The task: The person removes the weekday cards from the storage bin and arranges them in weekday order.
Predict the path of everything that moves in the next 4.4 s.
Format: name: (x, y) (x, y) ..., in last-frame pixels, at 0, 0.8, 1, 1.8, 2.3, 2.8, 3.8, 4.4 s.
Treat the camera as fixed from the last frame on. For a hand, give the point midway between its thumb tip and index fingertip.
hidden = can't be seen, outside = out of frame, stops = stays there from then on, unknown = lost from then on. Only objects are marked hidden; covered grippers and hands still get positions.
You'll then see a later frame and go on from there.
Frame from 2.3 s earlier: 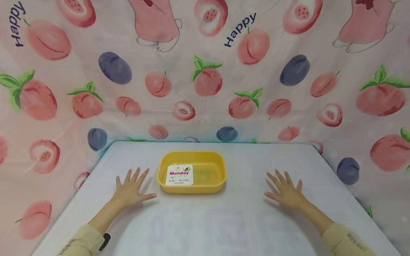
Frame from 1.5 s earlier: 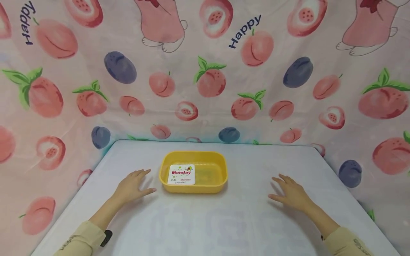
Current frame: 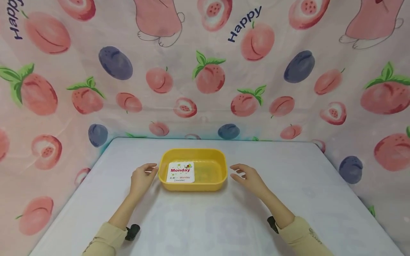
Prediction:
white Monday card: (181, 172) (181, 172) (181, 172) (181, 172) (178, 172) (178, 169) (181, 166) (182, 162)
right hand: (231, 171) (203, 167) (198, 167) (194, 168) (189, 169) (189, 165) (194, 161) (196, 156)

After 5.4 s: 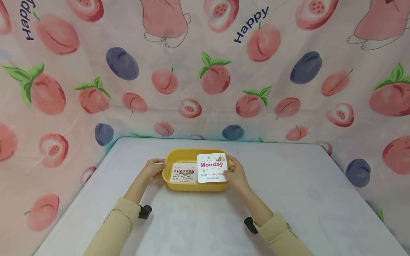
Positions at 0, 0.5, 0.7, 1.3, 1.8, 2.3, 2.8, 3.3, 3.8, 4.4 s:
white Monday card: (212, 168) (225, 173) (232, 174) (245, 174) (249, 168) (246, 163) (242, 163) stops
right hand: (226, 164) (239, 169) (247, 171) (259, 171) (257, 164) (252, 159) (248, 161) (247, 167) unknown

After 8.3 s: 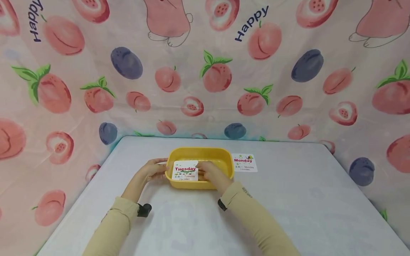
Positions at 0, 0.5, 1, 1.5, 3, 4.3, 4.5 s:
white Tuesday card: (185, 171) (185, 171) (184, 169) (186, 165) (194, 163) (242, 166) (250, 168)
right hand: (198, 165) (196, 166) (197, 164) (200, 160) (206, 153) (252, 161) (260, 163)

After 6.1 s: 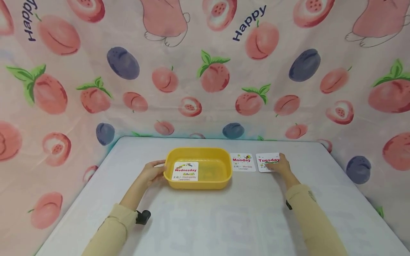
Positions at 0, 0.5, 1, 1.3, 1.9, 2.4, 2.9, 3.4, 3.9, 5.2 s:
right hand: (274, 158) (272, 163) (273, 163) (274, 163) (282, 160) (281, 160) (257, 159) (236, 158) (216, 160) (205, 167)

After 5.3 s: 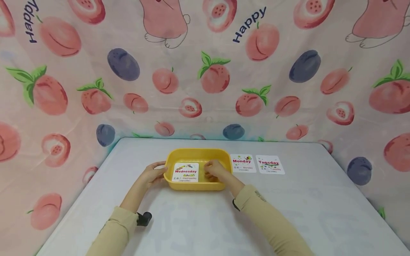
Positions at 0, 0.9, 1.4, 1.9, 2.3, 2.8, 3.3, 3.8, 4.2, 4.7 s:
white Wednesday card: (185, 172) (183, 172) (184, 171) (183, 171) (183, 170) (185, 170) (188, 163) (189, 162) (189, 160) (195, 161)
right hand: (205, 168) (199, 167) (196, 165) (194, 165) (195, 165) (199, 163) (201, 161) (201, 159) (202, 157) (209, 156)

